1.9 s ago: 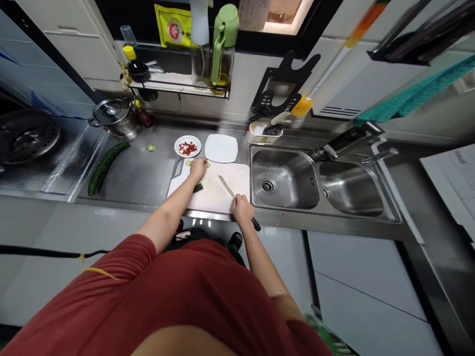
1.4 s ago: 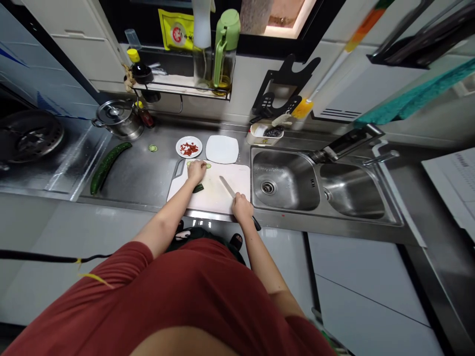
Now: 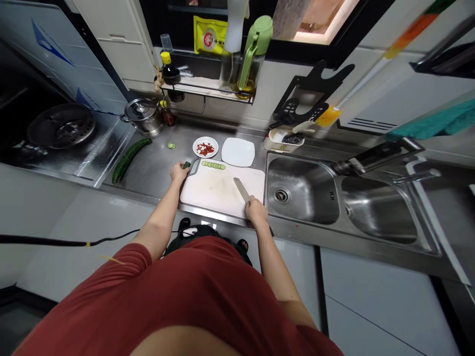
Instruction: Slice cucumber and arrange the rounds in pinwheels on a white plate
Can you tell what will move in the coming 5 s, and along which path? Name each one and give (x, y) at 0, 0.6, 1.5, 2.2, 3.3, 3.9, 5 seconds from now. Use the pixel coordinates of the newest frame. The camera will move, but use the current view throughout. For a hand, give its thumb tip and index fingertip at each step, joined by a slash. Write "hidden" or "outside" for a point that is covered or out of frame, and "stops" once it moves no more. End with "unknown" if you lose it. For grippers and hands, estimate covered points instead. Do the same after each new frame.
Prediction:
kitchen knife with black handle: (245, 195) (244, 195) (245, 195) (245, 195) (226, 198) (225, 198) (223, 196)
round cucumber slice: (223, 167) (223, 167) (223, 167) (212, 183) stops
left hand: (188, 169)/(184, 166) (197, 166)/(194, 160) (223, 167)/(224, 166) (213, 181)/(215, 182) (210, 181)/(209, 177) stops
right hand: (249, 202)/(249, 201) (249, 202)/(248, 201) (249, 202)/(249, 200) (250, 202)/(249, 200) (231, 205)/(230, 203) (232, 207)/(229, 204) (228, 204)/(226, 202)

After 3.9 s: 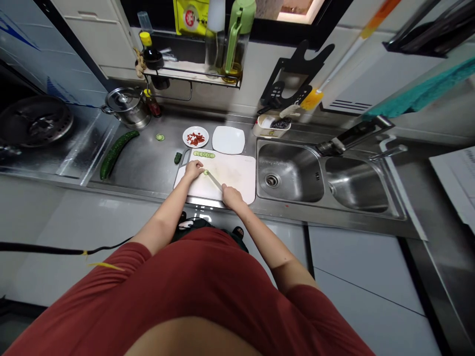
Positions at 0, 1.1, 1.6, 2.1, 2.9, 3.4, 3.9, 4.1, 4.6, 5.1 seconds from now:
kitchen knife with black handle: (219, 186) (217, 184) (216, 183) (216, 183) (219, 186) (216, 182) (219, 185) (220, 186) (235, 187) (240, 186)
right hand: (227, 193)/(223, 191) (223, 191)/(220, 189) (223, 191)/(220, 189) (222, 191)/(220, 189) (226, 196)/(223, 193) (222, 190)/(219, 189) (226, 194)/(223, 192) (227, 196)/(224, 194) (238, 193)/(239, 191) (243, 192)/(243, 189)

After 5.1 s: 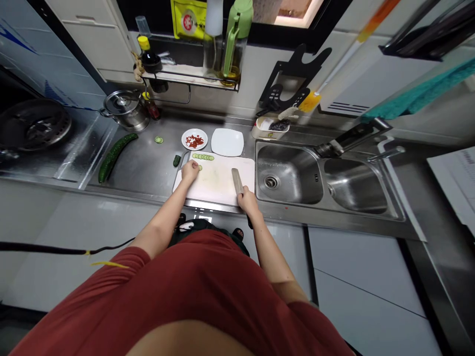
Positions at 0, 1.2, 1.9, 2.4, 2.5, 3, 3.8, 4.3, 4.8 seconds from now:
kitchen knife with black handle: (239, 188) (238, 186) (237, 186) (224, 185) (223, 185) (221, 186) stops
round cucumber slice: (212, 158) (212, 158) (211, 160) (210, 173) stops
left hand: (198, 168)/(198, 166) (210, 161)/(212, 155) (210, 160)/(211, 158) (208, 172)/(208, 169) stops
right hand: (242, 194)/(242, 191) (240, 194)/(240, 190) (240, 194)/(240, 190) (230, 194)/(229, 191) (229, 194)/(227, 191) (228, 194)/(226, 191) (226, 195)/(223, 191) (225, 192)/(222, 189) (225, 190)/(222, 187)

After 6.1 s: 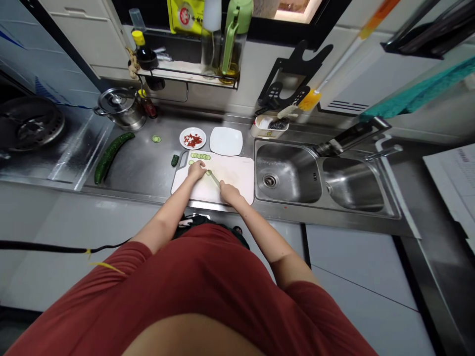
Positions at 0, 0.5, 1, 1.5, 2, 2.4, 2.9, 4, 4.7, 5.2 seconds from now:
kitchen knife with black handle: (217, 183) (218, 185) (220, 186) (222, 188) (240, 182) stops
round cucumber slice: (209, 172) (209, 172) (209, 172) (209, 172) (209, 172) (209, 171) (203, 170) (192, 163) hidden hidden
left hand: (206, 170)/(204, 167) (206, 170)/(204, 167) (206, 170)/(204, 167) (206, 170)/(204, 168) (208, 173)/(209, 171) (208, 173)/(208, 171) (204, 170)/(201, 170) (189, 165)/(189, 164) (204, 161)/(205, 156) (207, 158)/(208, 156)
right hand: (224, 191)/(221, 187) (225, 192)/(222, 189) (228, 197)/(224, 193) (228, 197)/(227, 193) (242, 190)/(243, 186) stops

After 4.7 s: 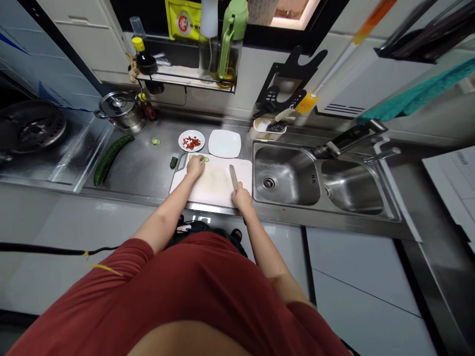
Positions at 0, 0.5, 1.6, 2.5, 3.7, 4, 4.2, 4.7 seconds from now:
kitchen knife with black handle: (235, 183) (235, 183) (234, 182) (220, 189) (215, 185) stops
round cucumber slice: (206, 159) (207, 159) (207, 173) stops
left hand: (203, 163)/(204, 158) (205, 160)/(207, 158) (205, 175)/(204, 175) (202, 173)/(200, 172) stops
right hand: (237, 192)/(237, 187) (237, 192)/(238, 187) (236, 191)/(237, 187) (225, 197)/(223, 192) (221, 193)/(218, 189) (223, 195)/(220, 191) (223, 196)/(220, 192) (221, 193)/(218, 189)

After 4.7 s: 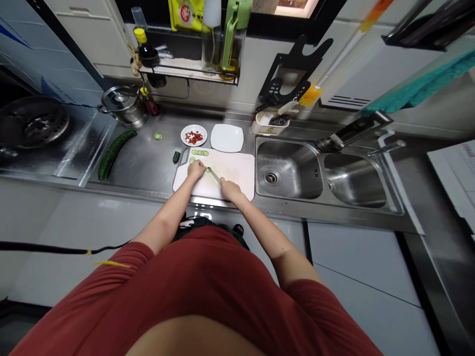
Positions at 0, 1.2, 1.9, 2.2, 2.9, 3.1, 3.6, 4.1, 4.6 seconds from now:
kitchen knife with black handle: (218, 180) (218, 180) (218, 180) (220, 182) (218, 180) (218, 179) (217, 178) (220, 182) (231, 182)
right hand: (224, 186)/(221, 183) (225, 187)/(221, 184) (224, 187)/(221, 183) (227, 190)/(224, 186) (224, 186)/(221, 183) (224, 186)/(221, 183) (223, 186)/(220, 183) (226, 190)/(223, 186) (235, 189)/(234, 186)

